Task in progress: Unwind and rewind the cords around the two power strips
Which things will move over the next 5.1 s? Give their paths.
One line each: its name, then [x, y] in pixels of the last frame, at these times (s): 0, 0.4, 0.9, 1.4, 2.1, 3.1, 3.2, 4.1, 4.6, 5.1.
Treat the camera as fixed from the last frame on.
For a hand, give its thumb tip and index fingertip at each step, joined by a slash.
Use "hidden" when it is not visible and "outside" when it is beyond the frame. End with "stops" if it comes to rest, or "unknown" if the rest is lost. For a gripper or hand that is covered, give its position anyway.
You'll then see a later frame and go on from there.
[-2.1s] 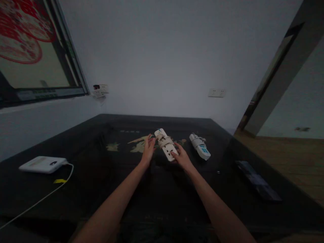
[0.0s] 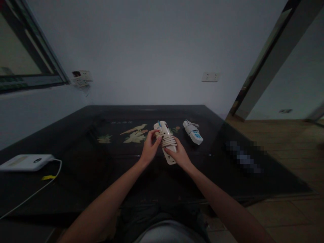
left hand: [160, 136]/[159, 132] [160, 136]/[160, 133] [162, 137]/[160, 133] [161, 137]/[160, 133] [159, 137]/[159, 135] [158, 135]/[158, 134] [158, 135]/[158, 134] [160, 136]/[159, 135] [159, 136]/[158, 135] [150, 131]/[152, 134]

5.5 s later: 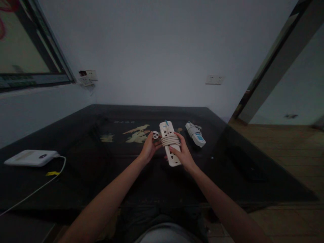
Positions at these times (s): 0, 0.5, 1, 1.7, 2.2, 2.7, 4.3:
white power strip with cord: [171, 142] [174, 140] [170, 166] [177, 144] [187, 114] [180, 154] [222, 73]
left hand: [153, 132]/[158, 134] [165, 139]/[167, 140] unknown
right hand: [170, 148]/[175, 134] [177, 146]/[180, 129] [182, 173]/[167, 151] [181, 148]/[179, 132] [195, 118]/[194, 92] [190, 159]/[177, 129] [247, 74]/[233, 45]

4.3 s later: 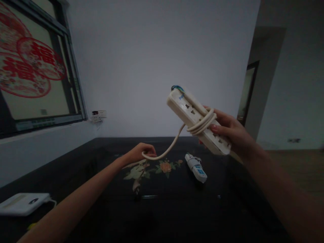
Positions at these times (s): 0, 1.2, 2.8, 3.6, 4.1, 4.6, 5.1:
white power strip with cord: [198, 122] [180, 143] [182, 164] [177, 129] [163, 136] [177, 154] [188, 142]
left hand: [157, 157]/[154, 158] [163, 124]/[163, 125] [154, 131]/[157, 137] [173, 174]/[176, 182] [180, 157]/[181, 154] [163, 134]/[164, 134] [164, 166]/[162, 161]
right hand: [208, 129]/[199, 109] [192, 148]/[176, 126] [192, 171]/[173, 141] [180, 132]/[176, 119] [170, 142]/[158, 125] [182, 158]/[171, 133] [189, 144]/[186, 133]

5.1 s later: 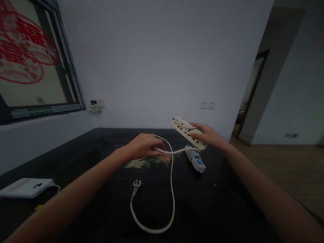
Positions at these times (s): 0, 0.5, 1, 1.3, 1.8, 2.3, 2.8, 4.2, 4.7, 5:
white power strip with cord: [189, 133] [158, 129] [174, 151] [192, 165] [197, 141] [181, 161] [180, 152] [155, 152] [150, 149] [145, 150]
left hand: [164, 156]/[163, 151] [194, 160]/[194, 164] [169, 124]/[168, 124] [155, 119]/[153, 119] [151, 160]/[154, 160] [153, 197]/[156, 186] [166, 184]/[166, 183] [154, 154]/[160, 154] [146, 151]/[155, 153] [138, 151]/[150, 154]
right hand: [190, 135]/[187, 124] [167, 138]/[157, 117] [181, 159]/[178, 123] [196, 166]/[185, 151] [199, 142]/[199, 134] [182, 160]/[183, 154] [182, 152]/[183, 147] [157, 177]/[155, 174] [163, 179]/[162, 183] [175, 181]/[166, 182]

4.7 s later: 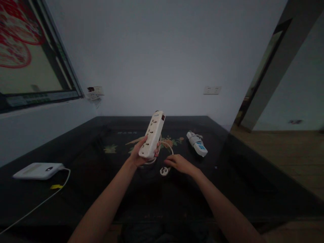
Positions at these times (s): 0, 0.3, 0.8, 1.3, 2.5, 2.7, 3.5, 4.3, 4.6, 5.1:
white power strip with cord: [152, 135] [148, 136] [150, 139] [153, 144] [167, 174] [172, 175] [166, 163] [151, 143] [146, 138] [148, 142]
left hand: [149, 136]/[158, 138] [141, 136]/[153, 139] [141, 141]/[154, 145] [146, 146]/[157, 149] [164, 186]/[172, 166] [170, 190]/[171, 173] [151, 167]/[163, 162] [142, 142]/[156, 146] [139, 138]/[149, 138] [142, 140]/[150, 143]
right hand: [166, 163]/[166, 166] [177, 165]/[169, 165] [162, 166]/[157, 155] [179, 145]/[176, 145] [172, 154]/[166, 151] [170, 154]/[165, 151] [193, 133]/[182, 137] [171, 149]/[172, 143] [175, 147]/[171, 144] [177, 150]/[172, 152]

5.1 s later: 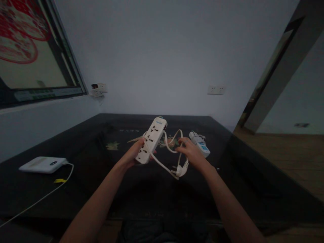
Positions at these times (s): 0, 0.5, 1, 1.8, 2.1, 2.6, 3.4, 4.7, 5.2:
white power strip with cord: [151, 140] [157, 149] [161, 156] [163, 153] [151, 139] [150, 137] [154, 140] [159, 144] [169, 154]
left hand: [145, 138]/[153, 142] [151, 146]/[156, 154] [156, 151]/[161, 160] [157, 149]/[164, 153] [144, 140]/[155, 139] [143, 136]/[153, 136] [137, 137]/[157, 139] [144, 143]/[161, 142] [153, 152]/[167, 155]
right hand: [180, 149]/[175, 152] [181, 149]/[181, 156] [182, 147]/[182, 155] [170, 156]/[163, 156] [174, 158]/[159, 154] [184, 139]/[179, 141] [228, 129]/[225, 136] [183, 144]/[181, 147] [175, 150]/[175, 149]

